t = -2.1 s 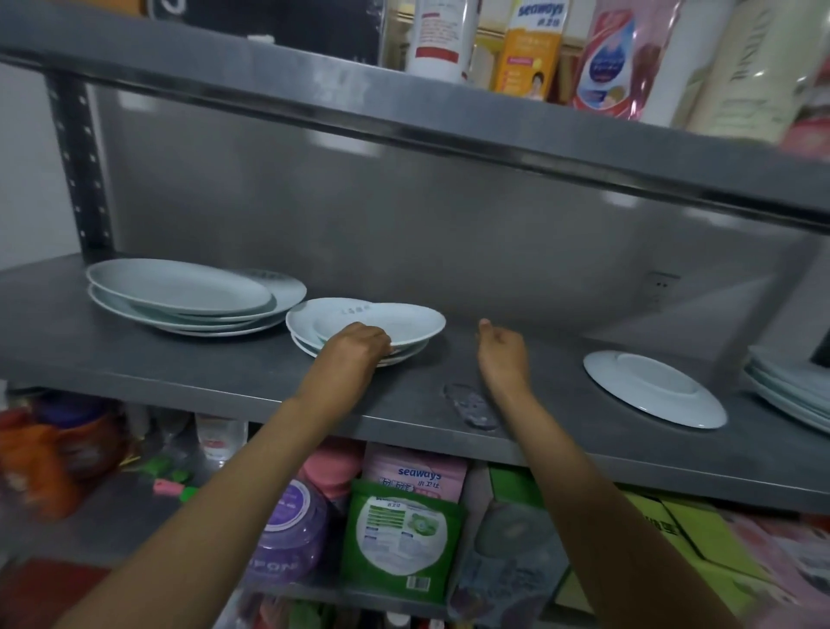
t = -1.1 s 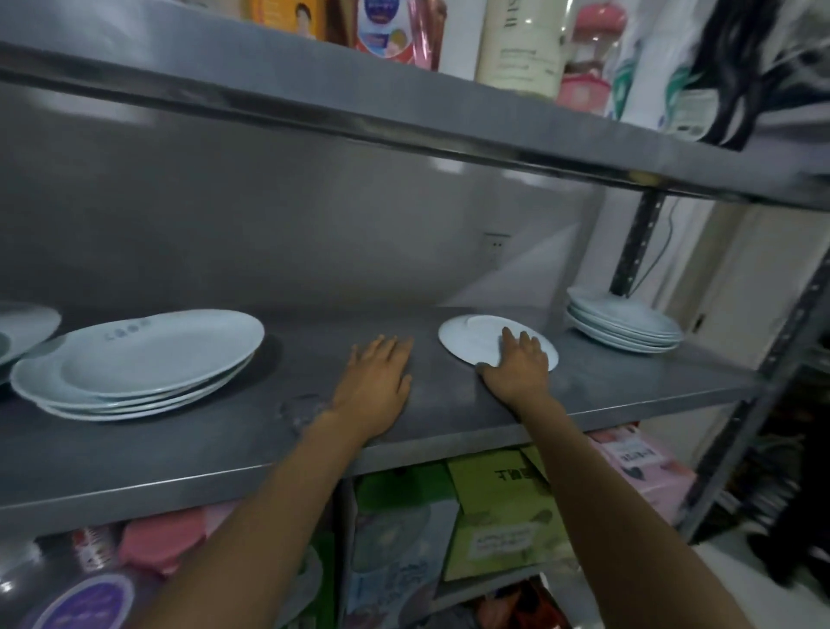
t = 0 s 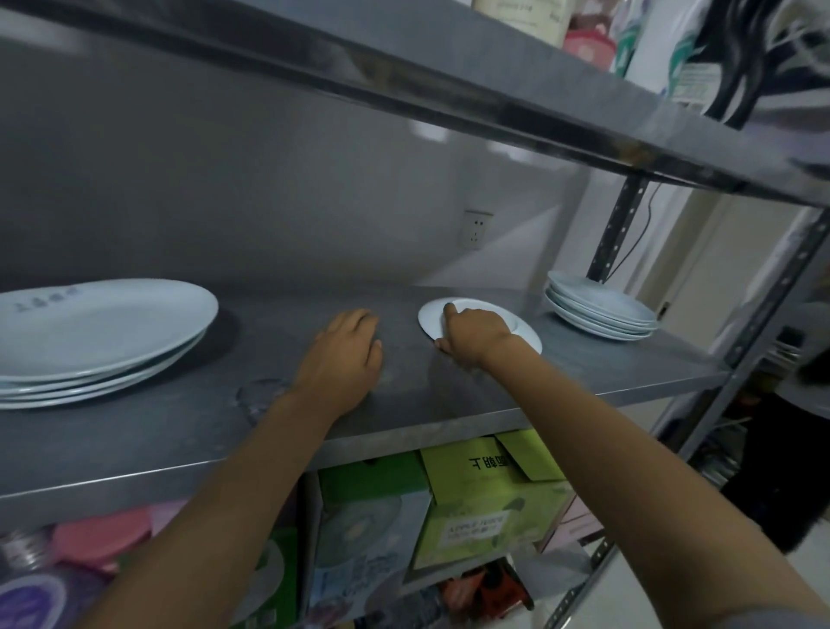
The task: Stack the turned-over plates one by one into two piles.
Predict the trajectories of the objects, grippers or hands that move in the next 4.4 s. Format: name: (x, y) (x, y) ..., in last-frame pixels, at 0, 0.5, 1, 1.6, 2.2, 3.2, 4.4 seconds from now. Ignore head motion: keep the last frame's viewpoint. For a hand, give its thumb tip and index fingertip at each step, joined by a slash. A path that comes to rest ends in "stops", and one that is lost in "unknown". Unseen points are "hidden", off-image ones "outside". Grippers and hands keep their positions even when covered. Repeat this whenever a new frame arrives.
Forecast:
large white oval plate: (480, 324) (480, 306) (461, 236) (162, 230) outside outside outside
left hand: (376, 338)/(371, 315) (374, 335)/(371, 321) (372, 325)/(376, 303) (130, 320)/(117, 298) outside outside (395, 337)/(404, 302)
right hand: (441, 336)/(455, 298) (483, 317)/(472, 281) (509, 254)/(504, 212) (227, 261)/(229, 231) outside/(20, 221) (17, 280)/(83, 219) (451, 343)/(473, 326)

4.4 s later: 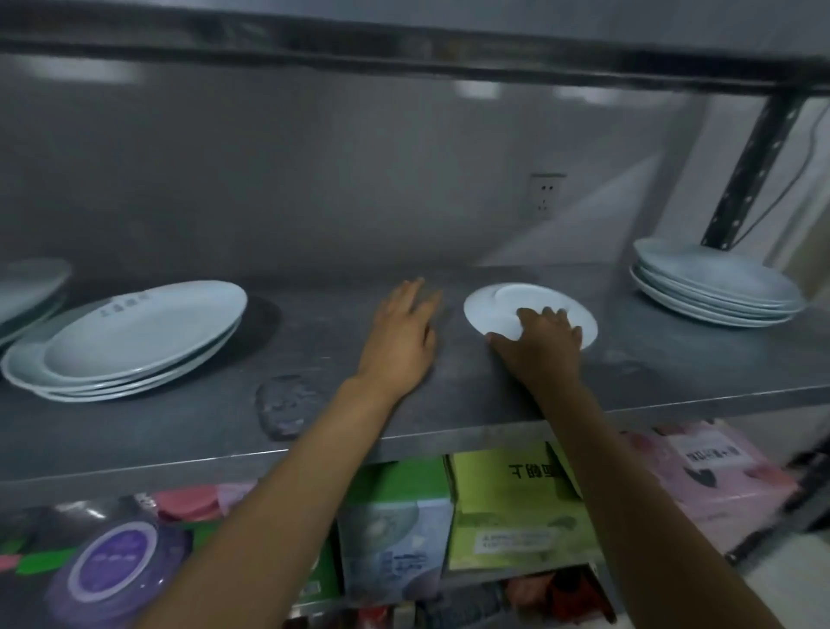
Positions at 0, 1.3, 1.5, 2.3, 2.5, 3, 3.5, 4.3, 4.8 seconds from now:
small white oval plate: (529, 315) (457, 336) (450, 302) (189, 278) (78, 307) (84, 340) (89, 340) (104, 337) (104, 337)
left hand: (420, 332)/(432, 293) (371, 334)/(380, 291) (379, 345)/(396, 306) (193, 345)/(172, 336) (97, 352)/(70, 346) (90, 387)/(63, 380) (93, 391)/(78, 377) (523, 371)/(519, 331) (659, 348)/(654, 303)
right hand: (493, 335)/(523, 315) (505, 353)/(488, 316) (512, 287)/(505, 267) (267, 270)/(260, 283) (224, 271)/(214, 305) (226, 293)/(205, 298) (273, 319)/(250, 314) (618, 358)/(609, 340) (718, 301)/(730, 273)

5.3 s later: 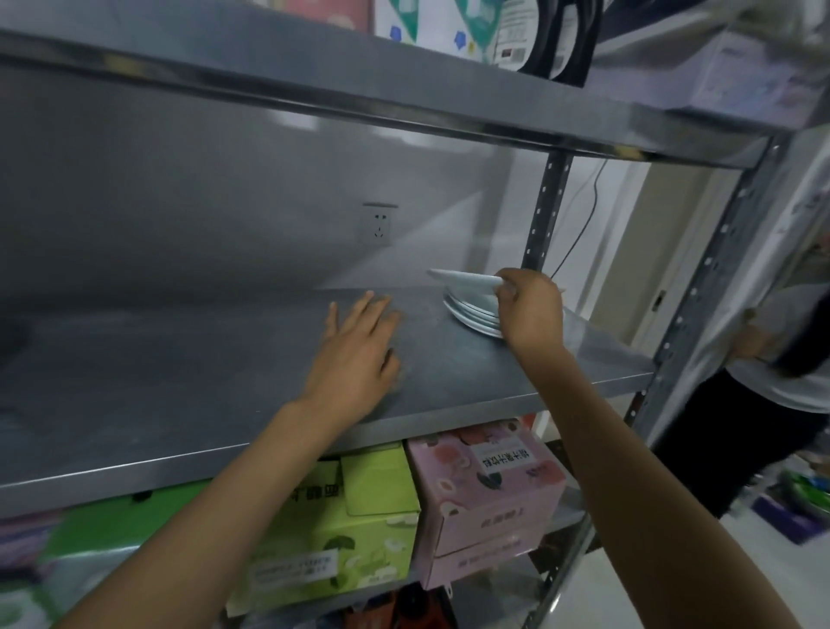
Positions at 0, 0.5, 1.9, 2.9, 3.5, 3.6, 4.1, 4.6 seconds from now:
large white oval plate: (486, 280) (237, 241) outside outside stops
small white oval plate: hidden (503, 300) (503, 300) (503, 300) (503, 300) (503, 300) (504, 299) (417, 268)
left hand: (391, 349)/(394, 307) (150, 310)/(132, 246) outside outside (373, 337)/(383, 291) (386, 334)/(396, 298) (380, 334)/(389, 301) (327, 317)/(332, 278)
right hand: (509, 284)/(498, 288) (237, 280)/(223, 268) outside (86, 350)/(103, 308) (473, 336)/(481, 314) (493, 327)/(503, 302) (502, 321)/(493, 311) (427, 294)/(418, 283)

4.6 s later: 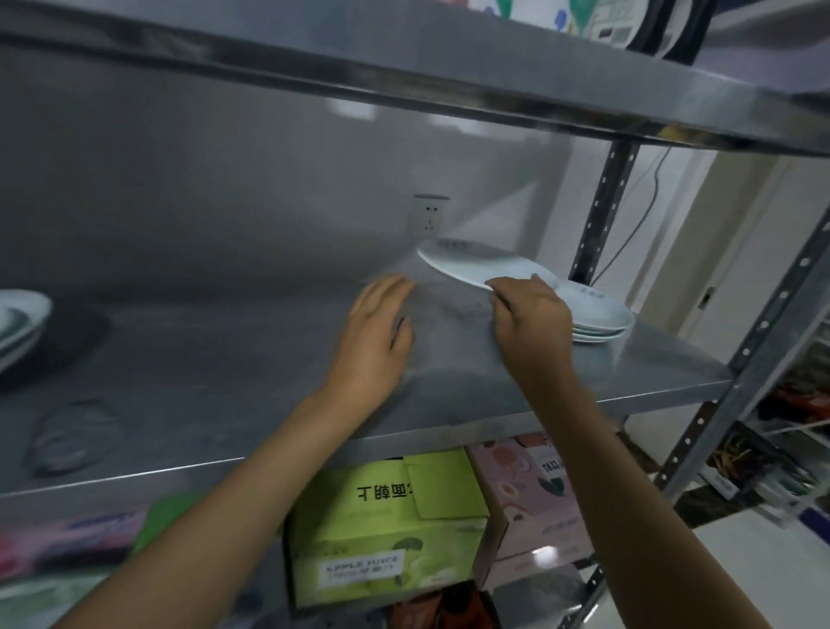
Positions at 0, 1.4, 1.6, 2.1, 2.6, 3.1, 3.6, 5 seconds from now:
small white oval plate: (486, 266) outside outside outside stops
large white oval plate: (594, 309) (594, 309) (594, 309) (594, 309) (594, 309) (594, 309) (567, 296) outside
left hand: (403, 317)/(408, 276) outside outside outside (343, 324)/(344, 286) (471, 337)/(462, 296) (459, 332)/(455, 293) outside
right hand: (504, 295)/(494, 282) (43, 337)/(26, 298) (73, 342)/(56, 305) (149, 338)/(140, 300) (422, 342)/(419, 310) (570, 330)/(574, 308) (584, 300)/(583, 292) outside

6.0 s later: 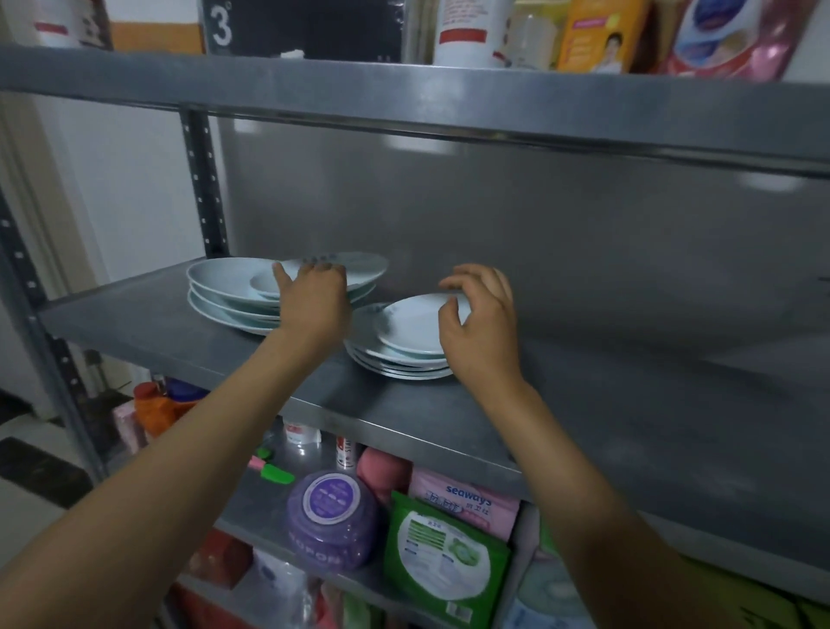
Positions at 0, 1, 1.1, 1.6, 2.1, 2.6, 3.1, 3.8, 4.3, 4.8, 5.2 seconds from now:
small white oval plate: hidden outside outside outside outside (752, 335) (467, 286) (400, 319) (382, 319) stops
left hand: (324, 298)/(333, 295) outside outside outside outside (757, 401)/(755, 343) (479, 327)/(468, 319) (402, 351)/(393, 343) (480, 370)/(486, 332) (775, 440)/(792, 386) outside
right hand: (456, 301)/(442, 288) outside outside outside outside (829, 409)/outside (522, 335)/(517, 312) (514, 360)/(521, 323) (570, 374)/(577, 334) outside outside

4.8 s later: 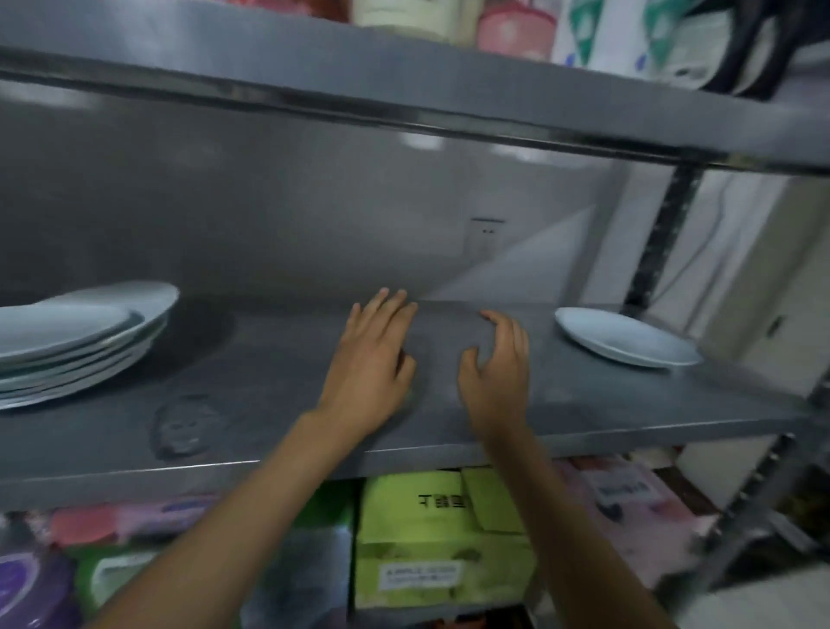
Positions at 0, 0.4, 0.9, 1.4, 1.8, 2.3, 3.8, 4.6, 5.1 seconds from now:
large white oval plate: (628, 337) (628, 337) (627, 329) (440, 265) (169, 220) outside outside hidden hidden
left hand: (401, 354)/(409, 306) (510, 364)/(513, 326) (507, 360)/(512, 325) (383, 310)/(388, 266) (165, 280)/(160, 262) outside (164, 315)/(182, 271) (539, 360)/(544, 338) (524, 354)/(531, 334)
right hand: (475, 349)/(481, 315) (611, 364)/(626, 326) (621, 352)/(604, 347) (449, 308)/(439, 296) (228, 279)/(210, 265) outside (265, 324)/(246, 298) (609, 344)/(621, 327) (609, 368)/(611, 357)

